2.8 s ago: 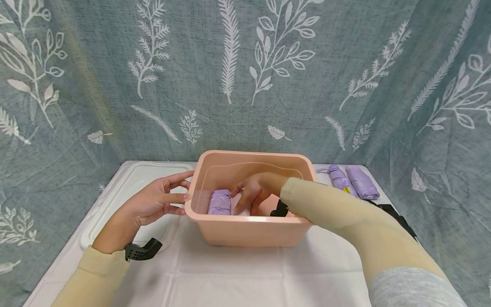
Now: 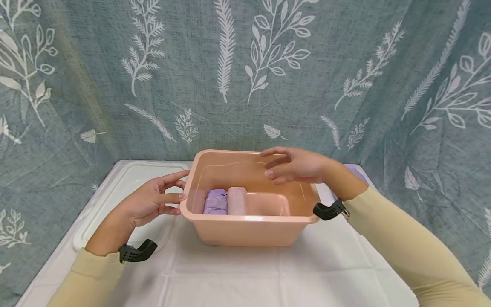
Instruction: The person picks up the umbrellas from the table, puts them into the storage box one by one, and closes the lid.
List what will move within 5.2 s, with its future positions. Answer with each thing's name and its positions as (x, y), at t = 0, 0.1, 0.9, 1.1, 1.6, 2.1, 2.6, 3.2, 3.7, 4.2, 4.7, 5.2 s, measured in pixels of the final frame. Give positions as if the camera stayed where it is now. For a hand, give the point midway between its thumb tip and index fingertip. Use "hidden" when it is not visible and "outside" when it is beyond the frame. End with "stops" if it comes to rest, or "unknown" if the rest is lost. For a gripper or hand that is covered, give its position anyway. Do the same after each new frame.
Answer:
black folded umbrella: (394, 219) (394, 219) (394, 219) (394, 219) (394, 219) (394, 219) (391, 229) (390, 229) (387, 228) (384, 230) (379, 230) (366, 224)
right hand: (255, 165) (261, 164) (328, 171) (342, 179) (360, 197) (367, 205) (369, 210) (372, 216) (368, 217) (363, 219) (360, 220) (352, 217)

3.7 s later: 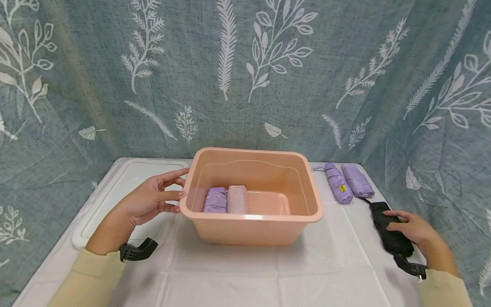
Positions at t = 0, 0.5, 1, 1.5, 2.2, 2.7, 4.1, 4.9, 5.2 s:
black folded umbrella: (390, 229) (388, 229) (383, 230) (372, 227) (358, 210) (350, 200) (314, 182) (275, 174) (269, 175)
right hand: (369, 217) (364, 219) (360, 220) (352, 217) (342, 203) (334, 194) (299, 172) (262, 163) (254, 166)

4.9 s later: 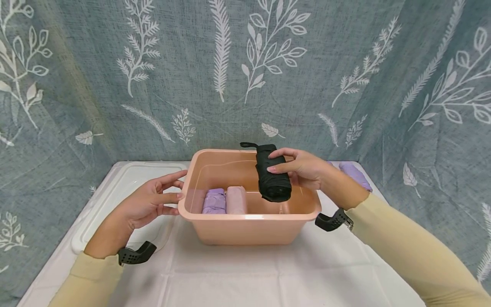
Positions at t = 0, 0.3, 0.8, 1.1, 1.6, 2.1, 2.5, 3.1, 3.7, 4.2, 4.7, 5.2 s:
black folded umbrella: (272, 173) (266, 174) (259, 180) (256, 185) (256, 193) (253, 197) (253, 198) (258, 200) stops
right hand: (259, 163) (251, 166) (242, 172) (239, 178) (238, 186) (235, 195) (237, 200) (239, 203) (231, 200) (231, 200) (231, 193) (236, 184)

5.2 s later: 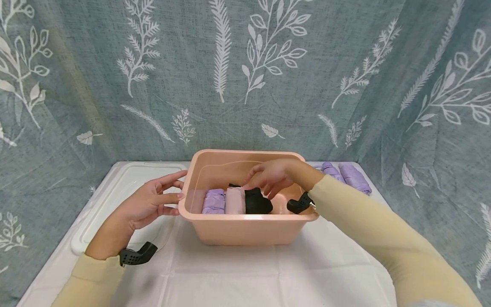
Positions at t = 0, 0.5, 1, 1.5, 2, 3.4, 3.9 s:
right hand: (236, 185) (248, 166) (279, 155) (323, 149) (342, 153) (341, 173) (341, 175)

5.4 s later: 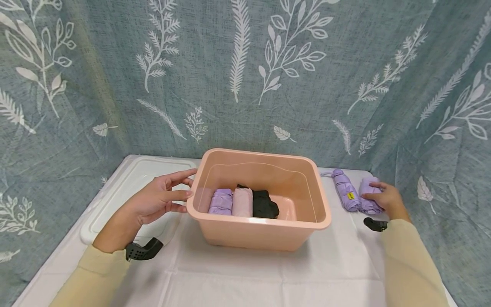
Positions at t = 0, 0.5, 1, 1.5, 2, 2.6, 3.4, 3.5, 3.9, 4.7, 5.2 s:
flat lavender folded umbrella: (371, 195) (375, 198) (375, 194) (373, 183) (366, 178) (359, 172) (338, 169) (334, 169) (315, 171) (293, 172) (282, 180)
right hand: (354, 189) (358, 189) (357, 186) (356, 175) (349, 172) (341, 168) (321, 167) (317, 167) (299, 169) (275, 166) (263, 175)

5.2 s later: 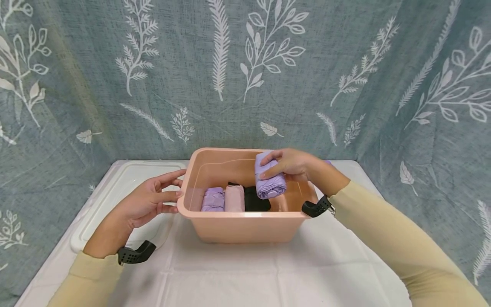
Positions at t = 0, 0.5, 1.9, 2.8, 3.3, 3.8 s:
flat lavender folded umbrella: (269, 175) (263, 183) (265, 196) (272, 201) stops
right hand: (251, 171) (246, 180) (250, 199) (245, 195) (243, 193) (243, 183)

